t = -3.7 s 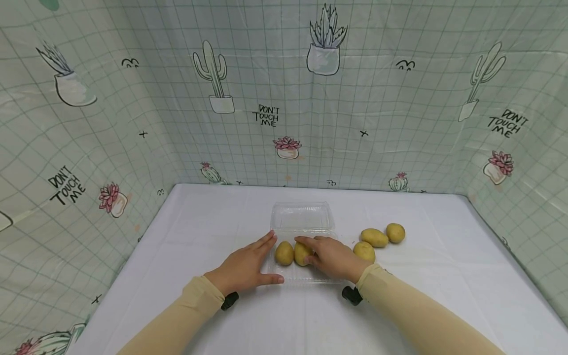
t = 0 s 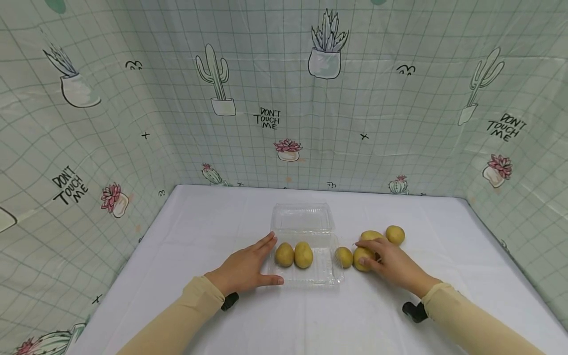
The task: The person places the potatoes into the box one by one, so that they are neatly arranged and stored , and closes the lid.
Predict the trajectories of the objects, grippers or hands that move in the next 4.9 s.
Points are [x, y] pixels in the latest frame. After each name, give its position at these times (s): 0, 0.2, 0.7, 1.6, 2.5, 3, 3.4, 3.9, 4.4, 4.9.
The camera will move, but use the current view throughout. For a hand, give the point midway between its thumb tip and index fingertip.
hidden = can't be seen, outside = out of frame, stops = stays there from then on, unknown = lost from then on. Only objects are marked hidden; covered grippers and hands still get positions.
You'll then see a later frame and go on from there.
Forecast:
large round yellow potato: [362, 259] [362, 259] [362, 260] [363, 260] [366, 258] [357, 247] [340, 241] [328, 243] [326, 248] [324, 255]
right hand: [358, 251] [359, 250] [358, 251] [359, 254] [362, 254] [353, 243] [335, 239] [324, 242] [322, 246] [320, 251]

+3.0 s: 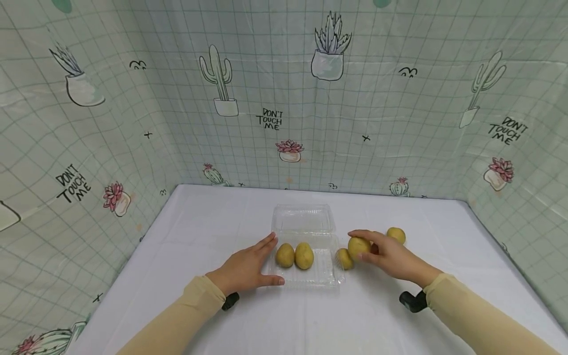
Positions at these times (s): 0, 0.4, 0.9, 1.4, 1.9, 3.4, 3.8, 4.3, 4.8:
large round yellow potato: [359, 248] [341, 242] [330, 244] [327, 249] [325, 256] stops
right hand: [354, 245] [336, 240] [325, 243] [323, 247] [321, 253] [324, 250] [325, 250] [328, 251] [335, 248]

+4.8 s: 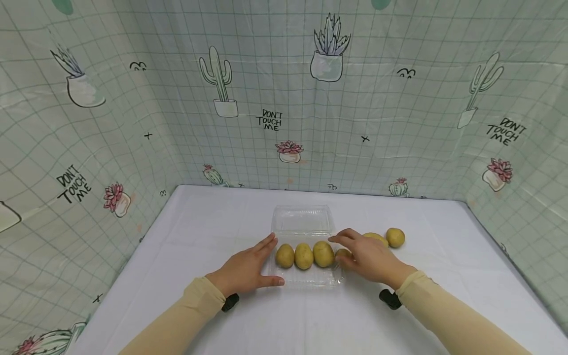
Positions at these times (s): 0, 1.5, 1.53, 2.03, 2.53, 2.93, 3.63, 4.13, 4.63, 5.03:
small yellow potato: [343, 256] [346, 260] [347, 260] [351, 261] [350, 261] [351, 262] [356, 260] [357, 253] [337, 249] [313, 258]
right hand: [334, 248] [343, 257] [343, 257] [345, 260] [346, 261] [347, 262] [351, 258] [351, 251] [331, 249] [308, 257]

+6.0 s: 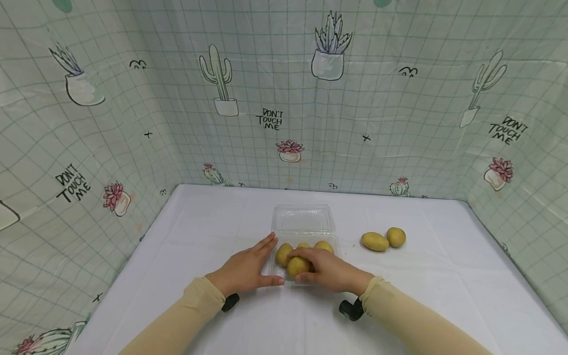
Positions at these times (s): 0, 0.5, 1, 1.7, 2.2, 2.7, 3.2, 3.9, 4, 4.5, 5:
small yellow potato: [298, 267] [296, 269] [290, 270] stops
right hand: [293, 266] [291, 267] [289, 267] [289, 266] [290, 265] [299, 265] [316, 255] [361, 249] [365, 248] [376, 243] [377, 241]

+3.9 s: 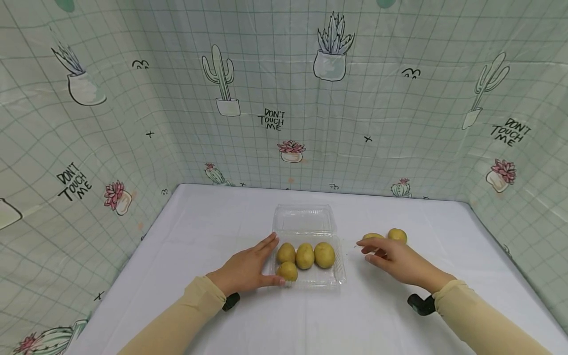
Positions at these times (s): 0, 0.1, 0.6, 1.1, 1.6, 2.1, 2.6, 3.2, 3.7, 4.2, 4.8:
elongated yellow potato: [373, 237] [373, 237] [375, 242] [377, 242] [375, 243] [376, 245] [371, 246] [371, 246] [370, 248] [371, 248] [366, 244]
right hand: [362, 249] [366, 249] [377, 244] [378, 242] [378, 242] [377, 242] [367, 243] [366, 244] [366, 245] [366, 245] [363, 242]

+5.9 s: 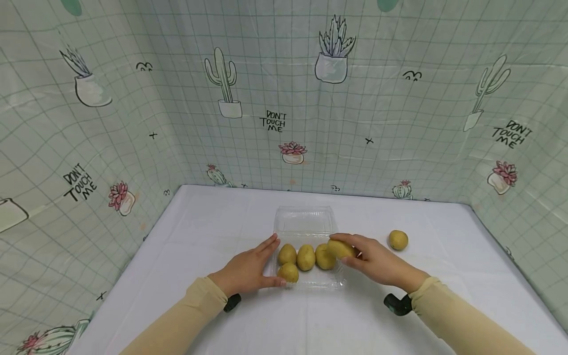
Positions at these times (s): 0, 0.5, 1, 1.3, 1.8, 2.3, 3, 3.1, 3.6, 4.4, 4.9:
elongated yellow potato: [340, 250] [328, 259] [321, 265] [320, 268] [319, 271] [314, 273] [310, 272] stops
right hand: [337, 247] [325, 255] [318, 262] [318, 265] [318, 268] [313, 270] [308, 269] stops

